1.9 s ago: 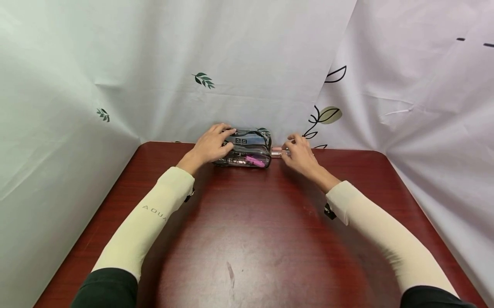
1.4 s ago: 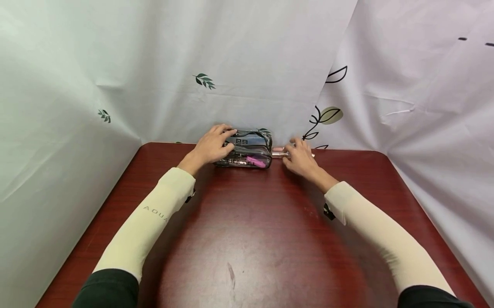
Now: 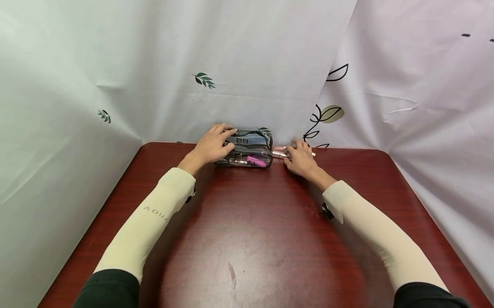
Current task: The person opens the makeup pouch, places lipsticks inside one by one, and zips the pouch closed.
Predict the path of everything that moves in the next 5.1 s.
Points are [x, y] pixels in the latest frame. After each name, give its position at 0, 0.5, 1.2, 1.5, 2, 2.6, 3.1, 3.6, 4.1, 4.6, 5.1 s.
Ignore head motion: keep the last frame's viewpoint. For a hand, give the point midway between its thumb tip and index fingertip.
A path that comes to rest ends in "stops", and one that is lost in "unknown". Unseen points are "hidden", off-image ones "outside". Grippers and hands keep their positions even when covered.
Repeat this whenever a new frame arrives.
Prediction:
white and pink lipstick: [282, 154] [282, 155] [283, 155] [283, 152] [285, 146] [284, 141] [283, 138] [280, 133] [275, 132] [270, 132] [265, 135]
right hand: [284, 155] [285, 158] [286, 157] [287, 154] [288, 147] [287, 143] [287, 140] [283, 135] [278, 135] [273, 136] [267, 138]

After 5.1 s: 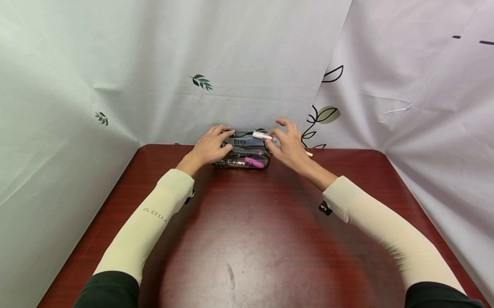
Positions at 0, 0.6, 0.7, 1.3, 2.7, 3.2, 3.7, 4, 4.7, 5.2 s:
white and pink lipstick: [262, 136] [259, 142] [258, 144] [252, 158] stops
right hand: [265, 139] [258, 144] [256, 145] [254, 143] [263, 144] [270, 145] [277, 146] [283, 148] [290, 151] [294, 153]

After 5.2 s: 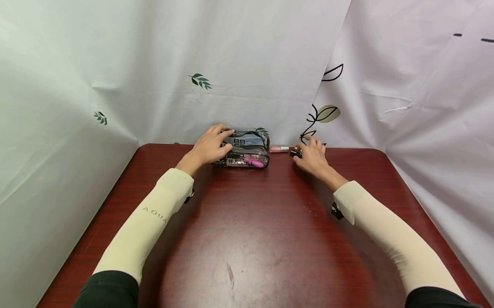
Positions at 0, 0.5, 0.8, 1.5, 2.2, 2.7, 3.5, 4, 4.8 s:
black lipstick: [298, 154] [298, 155] [298, 155] [298, 156] [296, 153] [290, 149] [279, 144] [274, 146] [270, 147]
right hand: [294, 153] [298, 152] [298, 154] [299, 157] [296, 153] [290, 151] [278, 146] [272, 146] [268, 147]

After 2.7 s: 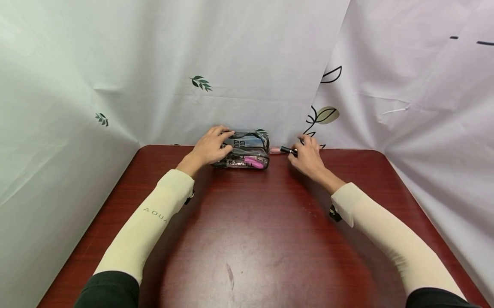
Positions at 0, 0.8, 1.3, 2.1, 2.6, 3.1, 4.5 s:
black lipstick: [289, 151] [279, 145] [274, 147] [270, 148] [265, 150] [263, 151] [254, 160]
right hand: [290, 152] [278, 147] [272, 147] [267, 149] [263, 151] [263, 149] [276, 149]

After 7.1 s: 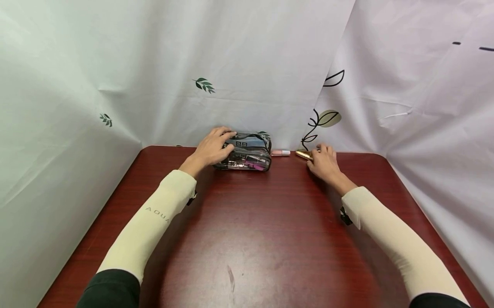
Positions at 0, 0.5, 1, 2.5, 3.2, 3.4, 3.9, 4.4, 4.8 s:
gold lipstick: [304, 156] [305, 154] [305, 154] [306, 151] [306, 144] [305, 143] [301, 143] [293, 143] [285, 144]
right hand: [310, 158] [310, 158] [310, 157] [309, 150] [305, 144] [302, 143] [298, 141] [291, 142] [285, 141]

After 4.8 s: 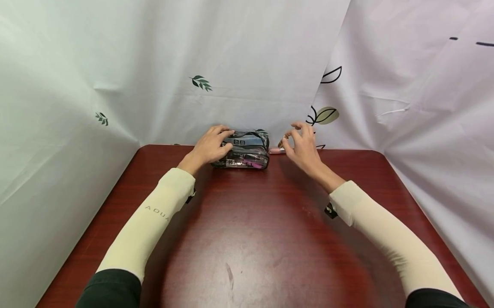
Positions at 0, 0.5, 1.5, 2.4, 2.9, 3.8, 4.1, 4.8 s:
gold lipstick: [283, 141] [276, 140] [265, 142] [255, 144] [250, 145] hidden hidden hidden
right hand: [283, 138] [276, 137] [261, 140] [250, 142] [245, 143] [243, 144] [246, 143] [259, 139]

